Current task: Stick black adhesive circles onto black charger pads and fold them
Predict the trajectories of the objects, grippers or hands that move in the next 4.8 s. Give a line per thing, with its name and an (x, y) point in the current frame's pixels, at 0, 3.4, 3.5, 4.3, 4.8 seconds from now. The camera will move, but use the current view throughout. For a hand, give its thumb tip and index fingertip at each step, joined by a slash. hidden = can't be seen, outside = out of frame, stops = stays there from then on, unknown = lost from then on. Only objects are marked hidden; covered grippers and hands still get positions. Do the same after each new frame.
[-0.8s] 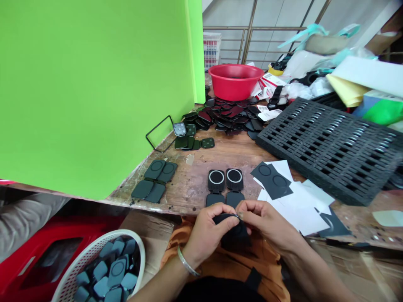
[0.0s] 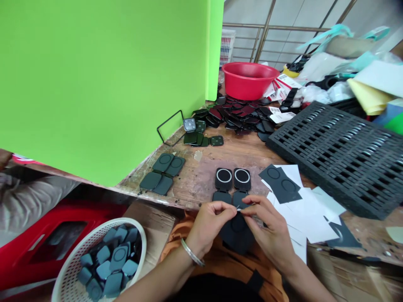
black folding charger pad with white ring: (223, 189) (194, 214) (198, 221) (233, 222) (234, 221)
black adhesive sheet with white backing: (237, 231) hidden hidden (294, 207) (294, 207)
left hand: (239, 210)/(239, 215) (190, 219)/(201, 202) (196, 225)/(207, 206) (236, 218)/(245, 206) (238, 218)/(244, 205)

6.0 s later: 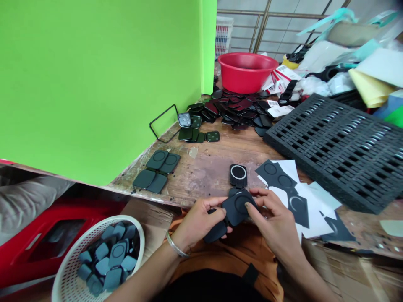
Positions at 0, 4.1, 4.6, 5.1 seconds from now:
black folding charger pad with white ring: (227, 218) (91, 259) hidden hidden
left hand: (231, 211)/(235, 200) (97, 264)/(98, 258) (92, 255)/(100, 239) (160, 222)/(168, 221)

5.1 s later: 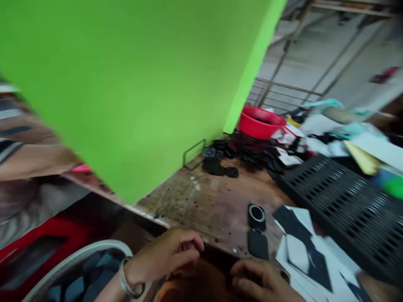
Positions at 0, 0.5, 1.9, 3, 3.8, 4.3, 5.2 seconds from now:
black folding charger pad with white ring: (257, 230) (270, 225) (212, 208) stops
black adhesive sheet with white backing: (308, 260) (321, 254) (306, 259) (306, 259) (306, 259) (310, 254) (263, 261)
black adhesive cover with circle: (319, 266) (319, 266) (319, 266) (319, 266) (319, 266) (322, 262) (272, 250)
black folding charger pad: (227, 172) (227, 172) (228, 173) (251, 218) (251, 213) stops
left hand: (200, 254)/(203, 255) (261, 249)/(271, 232) (205, 229)/(216, 212) (214, 214)/(211, 200) (262, 234)/(266, 220) (291, 259)/(297, 236) (273, 241)/(267, 243)

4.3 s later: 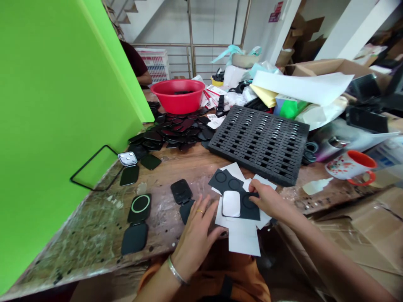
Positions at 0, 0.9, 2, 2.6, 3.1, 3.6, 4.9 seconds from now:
black folding charger pad with white ring: (137, 223) (137, 223) (137, 223) (137, 223) (138, 226) (134, 227) (168, 253)
black adhesive sheet with white backing: (241, 205) (185, 253) (187, 239) outside hidden hidden hidden
black adhesive cover with circle: (250, 205) (196, 234) hidden hidden (254, 230) (173, 228) (183, 232)
left hand: (219, 226)/(219, 202) (180, 234)/(185, 234) (185, 223)/(186, 223) (182, 222)/(179, 211) (139, 230)/(120, 223) (133, 235)/(135, 226) (160, 254)/(172, 239)
right hand: (252, 198)/(251, 193) (192, 221)/(189, 220) (240, 201)/(247, 164) outside (262, 228)/(259, 217) (178, 221)/(175, 211) (182, 223)/(182, 216)

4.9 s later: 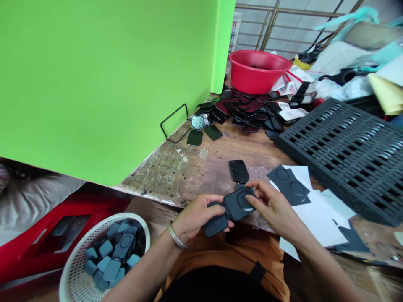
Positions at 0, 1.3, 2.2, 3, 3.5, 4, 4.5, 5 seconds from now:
black folding charger pad with white ring: (227, 213) (230, 212) (231, 211) (234, 217) (176, 173) (166, 175) stops
black adhesive cover with circle: (240, 203) (242, 201) (243, 200) (247, 207) (181, 160) (168, 163) stops
black folding charger pad: (241, 180) (241, 180) (241, 180) (241, 180) (241, 180) (234, 180) (216, 182) (215, 180)
black folding charger pad: (210, 128) (210, 128) (210, 128) (210, 128) (210, 128) (210, 128) (207, 131) (241, 155)
left hand: (229, 211)/(236, 204) (233, 204)/(236, 204) (235, 204)/(239, 205) (241, 217)/(240, 211) (174, 164)/(174, 167) (215, 181)/(215, 170) (223, 191)/(222, 171) (222, 189)/(221, 170)
right hand: (248, 195)/(246, 189) (250, 200)/(251, 182) (260, 193)/(261, 200) (257, 198)/(257, 195) (282, 196)/(280, 205) (243, 190)/(238, 178) (209, 138)/(211, 132) (255, 151)/(245, 153)

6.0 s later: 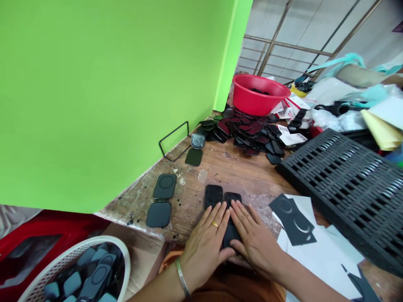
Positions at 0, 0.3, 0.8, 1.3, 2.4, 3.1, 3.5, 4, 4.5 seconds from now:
black folding charger pad: (212, 206) (206, 202) stops
black folding charger pad: (232, 218) (225, 216) (225, 216) (225, 216) (225, 210) (224, 210) (221, 207) (220, 204) (220, 204)
black folding charger pad: (196, 148) (196, 148) (195, 150) (261, 203) (252, 220) (246, 221) (244, 218) stops
black folding charger pad: hidden hidden hidden hidden hidden hidden hidden (249, 145) (271, 170)
left hand: (233, 249)/(233, 212) (225, 253)/(226, 211) (221, 243)/(223, 212) (228, 233)/(232, 208) (226, 234)/(237, 209) (224, 231)/(237, 209) (220, 227)/(232, 205) (235, 235)/(247, 213) (231, 230)/(245, 212)
right hand: (232, 238)/(228, 210) (225, 223)/(221, 204) (197, 141)/(200, 140) (266, 209)/(258, 199) (254, 222)/(243, 203) (233, 225)/(233, 199) (232, 224)/(231, 196) (250, 152)/(246, 151) (296, 168)/(285, 165)

